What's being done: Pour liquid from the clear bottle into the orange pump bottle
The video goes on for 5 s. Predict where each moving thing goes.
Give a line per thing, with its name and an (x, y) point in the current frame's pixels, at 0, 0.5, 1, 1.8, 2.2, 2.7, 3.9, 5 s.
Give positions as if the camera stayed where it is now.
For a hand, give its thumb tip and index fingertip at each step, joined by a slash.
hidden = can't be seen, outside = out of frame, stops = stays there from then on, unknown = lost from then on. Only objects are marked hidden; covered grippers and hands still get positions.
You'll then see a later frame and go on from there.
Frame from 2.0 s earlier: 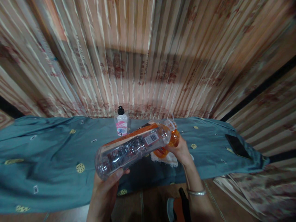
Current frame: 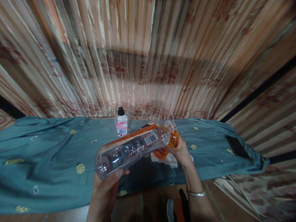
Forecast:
left hand: (124, 164)/(115, 148) (123, 163)/(115, 147) (124, 164)/(113, 147) (123, 163)/(112, 147) (123, 163)/(114, 145) (123, 163)/(114, 147) (124, 164)/(115, 148) (122, 163)/(109, 146)

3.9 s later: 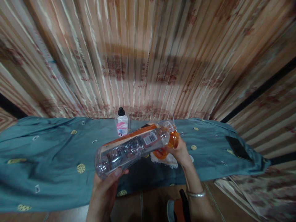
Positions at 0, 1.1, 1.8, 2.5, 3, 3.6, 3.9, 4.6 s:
left hand: (124, 163)/(115, 148) (122, 163)/(109, 146) (123, 163)/(110, 147) (122, 161)/(106, 145) (121, 162)/(107, 146) (122, 162)/(111, 147) stops

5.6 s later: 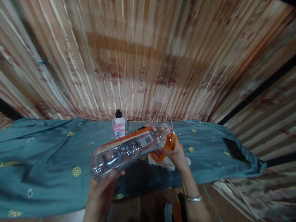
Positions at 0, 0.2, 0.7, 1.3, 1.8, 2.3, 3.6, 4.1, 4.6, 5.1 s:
left hand: (119, 165)/(107, 151) (119, 165)/(106, 149) (118, 164)/(106, 148) (119, 164)/(108, 149) (119, 164)/(105, 147) (118, 165)/(105, 148) (111, 165)/(105, 153) stops

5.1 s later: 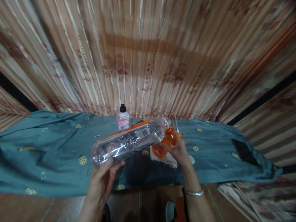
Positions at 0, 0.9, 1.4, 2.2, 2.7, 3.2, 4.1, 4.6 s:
left hand: (115, 156)/(107, 144) (115, 154)/(109, 141) (119, 154)/(108, 140) (122, 153)/(109, 140) (121, 153)/(108, 139) stops

